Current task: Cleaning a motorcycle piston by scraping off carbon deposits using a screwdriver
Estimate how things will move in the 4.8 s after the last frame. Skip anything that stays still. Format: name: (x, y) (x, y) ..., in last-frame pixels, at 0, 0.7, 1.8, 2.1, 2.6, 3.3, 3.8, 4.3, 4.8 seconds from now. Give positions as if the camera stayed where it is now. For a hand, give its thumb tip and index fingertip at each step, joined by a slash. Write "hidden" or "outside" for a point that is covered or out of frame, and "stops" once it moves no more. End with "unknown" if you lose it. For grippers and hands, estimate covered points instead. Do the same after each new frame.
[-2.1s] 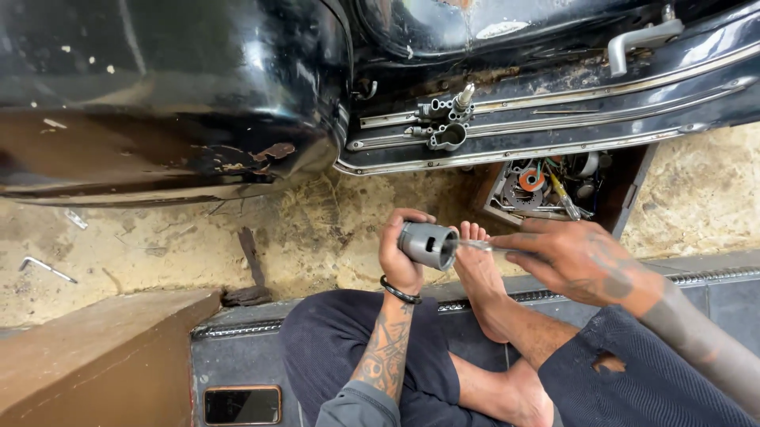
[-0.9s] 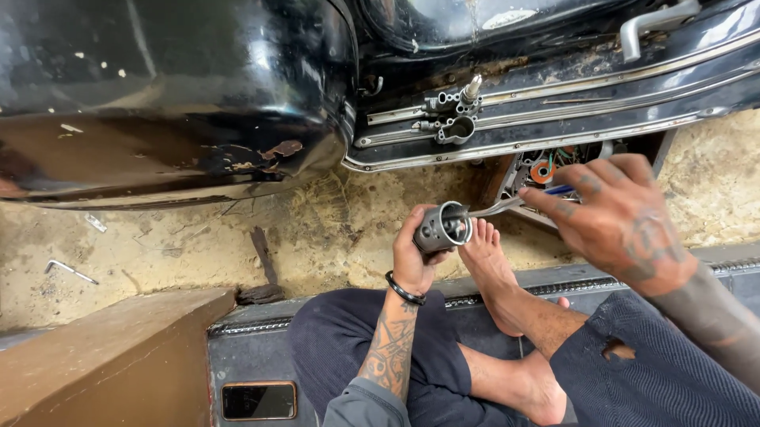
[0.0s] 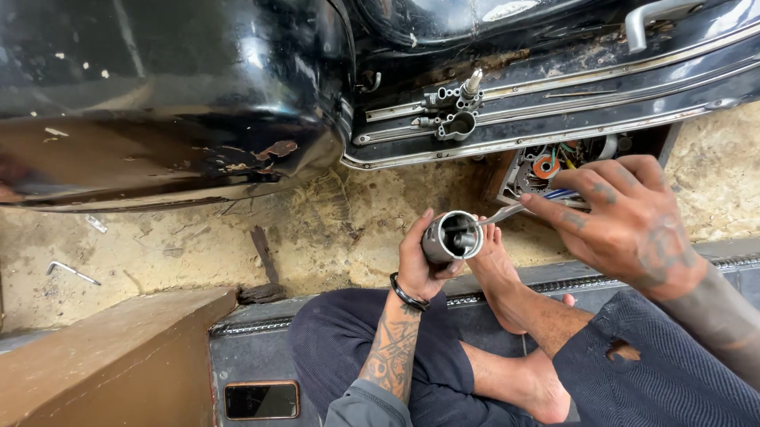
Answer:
grey metal piston: (451, 237) (456, 236) (439, 233) (431, 236) (420, 251) (421, 251) (413, 248) stops
blue-handled toothbrush: (520, 208) (502, 219) (514, 220) (499, 241) (486, 258) (490, 276) (501, 281) stops
left hand: (431, 210)/(469, 225) (434, 212)/(452, 227) (418, 219)/(434, 212) (410, 229)/(427, 219) (393, 243)/(416, 230) (389, 237)/(411, 223) (367, 225)/(405, 218) (363, 224)/(400, 217) (361, 224)/(396, 218)
right hand: (537, 210)/(519, 201) (530, 214)/(507, 208) (541, 232)/(515, 211) (517, 250)/(497, 227) (506, 279)/(479, 248) (507, 292)/(486, 273) (517, 303)/(490, 277) (525, 292)/(498, 264) (531, 295)/(503, 271)

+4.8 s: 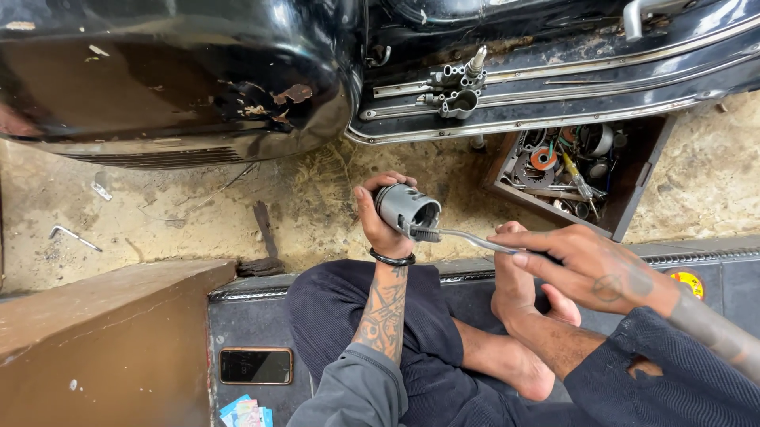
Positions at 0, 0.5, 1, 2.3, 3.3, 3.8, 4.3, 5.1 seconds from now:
grey metal piston: (407, 210) (413, 208) (421, 221) (454, 232) (444, 193) (451, 199) (455, 201) (457, 205)
blue-handled toothbrush: (492, 246) (494, 225) (494, 222) (470, 196) (519, 178) (524, 188) (530, 185) (552, 185)
left hand: (359, 189)/(393, 186) (371, 188)/(398, 186) (362, 208)/(416, 193) (398, 218)/(432, 192) (461, 203)/(440, 176) (470, 213)/(445, 176) (474, 218)/(447, 179) (476, 224)/(450, 182)
right hand: (517, 257)/(492, 239) (531, 251)/(501, 224) (531, 242)/(503, 213) (463, 246)/(463, 214) (526, 206)/(513, 193) (543, 189)/(522, 170) (548, 186)/(528, 168) (566, 189)/(537, 168)

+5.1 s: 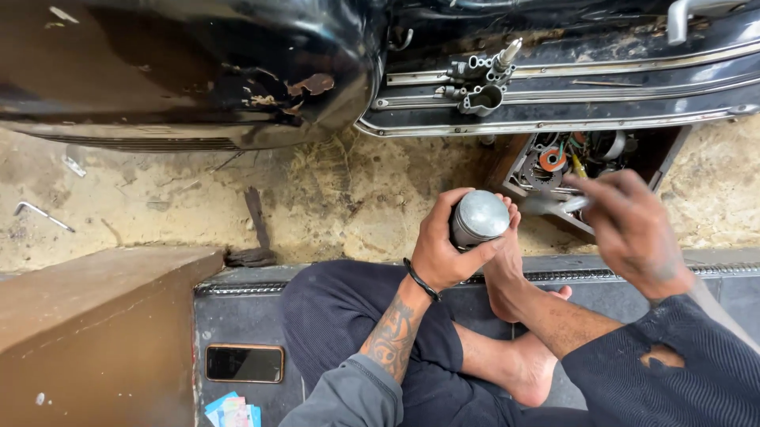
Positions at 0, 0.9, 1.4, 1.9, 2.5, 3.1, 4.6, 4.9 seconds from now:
grey metal piston: (480, 219) (501, 235) (502, 237) (499, 235) (494, 231) (498, 242) (522, 378) (534, 358)
blue-handled toothbrush: (578, 203) (544, 215) (536, 234) (565, 193) (571, 198) (558, 218) (730, 347) (688, 325)
left hand: (500, 242)/(473, 195) (520, 256)/(506, 207) (515, 261)/(506, 212) (515, 260)/(501, 208) (513, 256)/(492, 204) (516, 267)/(497, 214) (541, 410)/(521, 350) (552, 390)/(530, 328)
right hand: (593, 207)/(565, 183) (531, 193)/(569, 204) (534, 199)/(583, 214) (562, 169)/(603, 187) (570, 168)/(610, 190) (558, 181)/(591, 205) (735, 371)/outside (670, 352)/(733, 318)

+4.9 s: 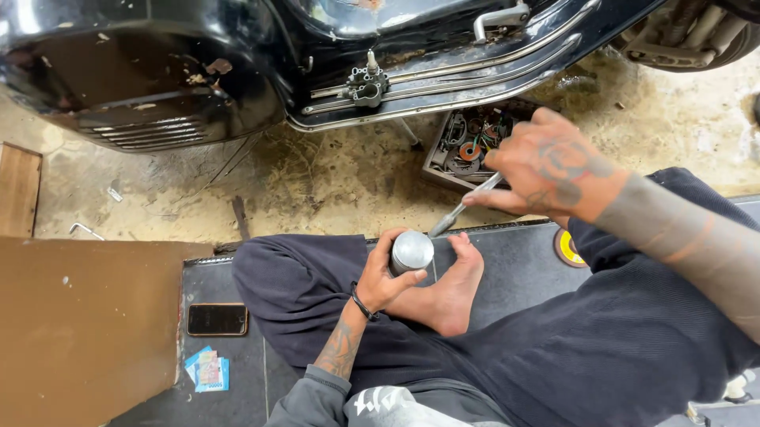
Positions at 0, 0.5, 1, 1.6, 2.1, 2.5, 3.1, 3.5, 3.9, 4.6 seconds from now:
grey metal piston: (411, 253) (422, 238) (420, 229) (419, 220) (416, 146) (393, 102) (393, 94) (362, 84) (370, 95) (366, 102)
blue-handled toothbrush: (482, 189) (474, 190) (470, 186) (480, 157) (478, 133) (479, 95) (467, 85) (435, 29) (421, 91) (425, 89)
left hand: (423, 273)/(409, 234) (440, 257)/(419, 217) (439, 250)/(418, 211) (435, 239)/(415, 199) (432, 167)/(419, 126) (411, 121)/(392, 81) (409, 116)/(392, 69) (379, 99)/(361, 66) (386, 111)/(368, 77) (381, 123)/(364, 82)
right hand: (469, 206)/(516, 182) (462, 204)/(489, 188) (459, 199)/(484, 186) (463, 174)/(496, 157) (484, 129)/(507, 124) (486, 97)/(511, 93) (468, 81)/(494, 77) (423, 46)/(453, 39) (413, 88)/(436, 95) (413, 95)/(432, 99)

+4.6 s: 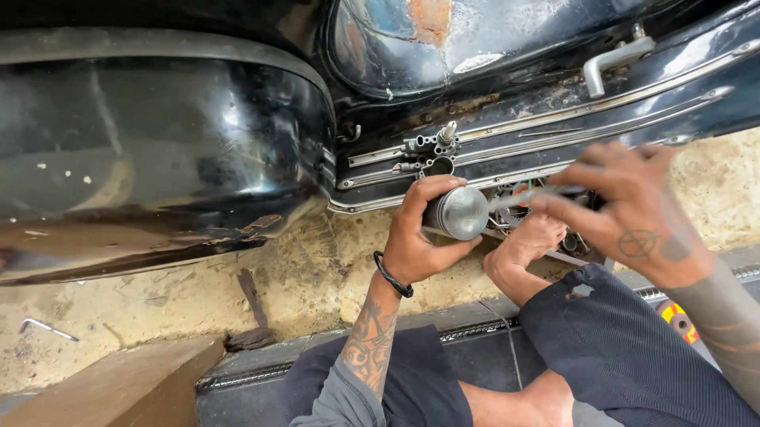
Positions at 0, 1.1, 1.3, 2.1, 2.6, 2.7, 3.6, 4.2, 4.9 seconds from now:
grey metal piston: (457, 212) (469, 229) (467, 227) (463, 227) (457, 224) (459, 223) (471, 232) stops
blue-handled toothbrush: (544, 192) (554, 194) (568, 212) (542, 203) (556, 207) (561, 197) (555, 194) (557, 206) (554, 202)
left hand: (479, 239)/(458, 187) (485, 259)/(483, 202) (483, 258)/(477, 199) (468, 258)/(475, 198) (461, 253)/(467, 193) (462, 254)/(468, 195) (484, 266)/(481, 204) (489, 264)/(483, 206) (486, 260)/(480, 201)
right hand: (532, 207)/(547, 201) (557, 219)/(563, 206) (567, 224)/(573, 216) (553, 214)/(566, 215) (569, 222)/(576, 206) (575, 214)/(584, 201) (564, 216)/(574, 205) (555, 222)/(568, 205) (558, 216)/(574, 207)

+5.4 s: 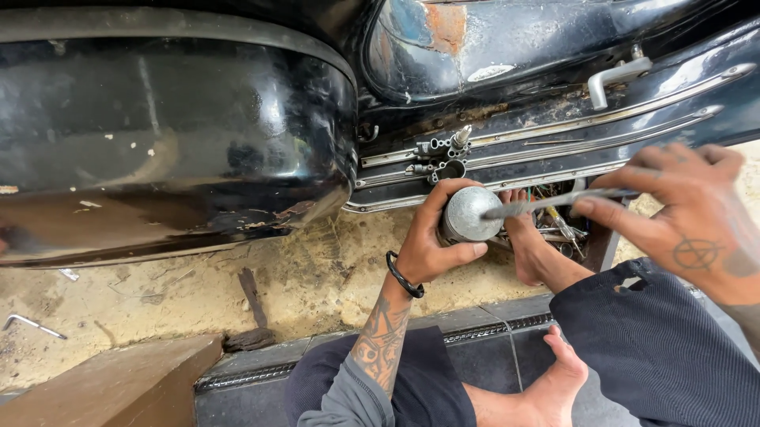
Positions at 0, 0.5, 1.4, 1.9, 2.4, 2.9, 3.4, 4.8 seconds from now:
grey metal piston: (470, 216) (468, 214) (456, 210) (457, 214) (463, 217) (464, 218) (462, 219) (478, 222)
blue-handled toothbrush: (565, 198) (569, 201) (553, 197) (554, 194) (539, 208) (539, 214) (535, 217) (558, 207)
left hand: (483, 245)/(478, 190) (478, 244)/(475, 188) (441, 214)/(463, 175) (444, 213)/(469, 179) (455, 218)/(477, 185) (464, 226)/(476, 187) (464, 227)/(477, 190) (471, 231)/(486, 191)
right hand: (578, 210)/(589, 201) (584, 207)/(600, 196) (580, 201)/(577, 198) (574, 200)/(568, 189) (557, 212)/(548, 203) (555, 216)/(548, 204) (549, 223)/(538, 203) (526, 229)/(523, 225)

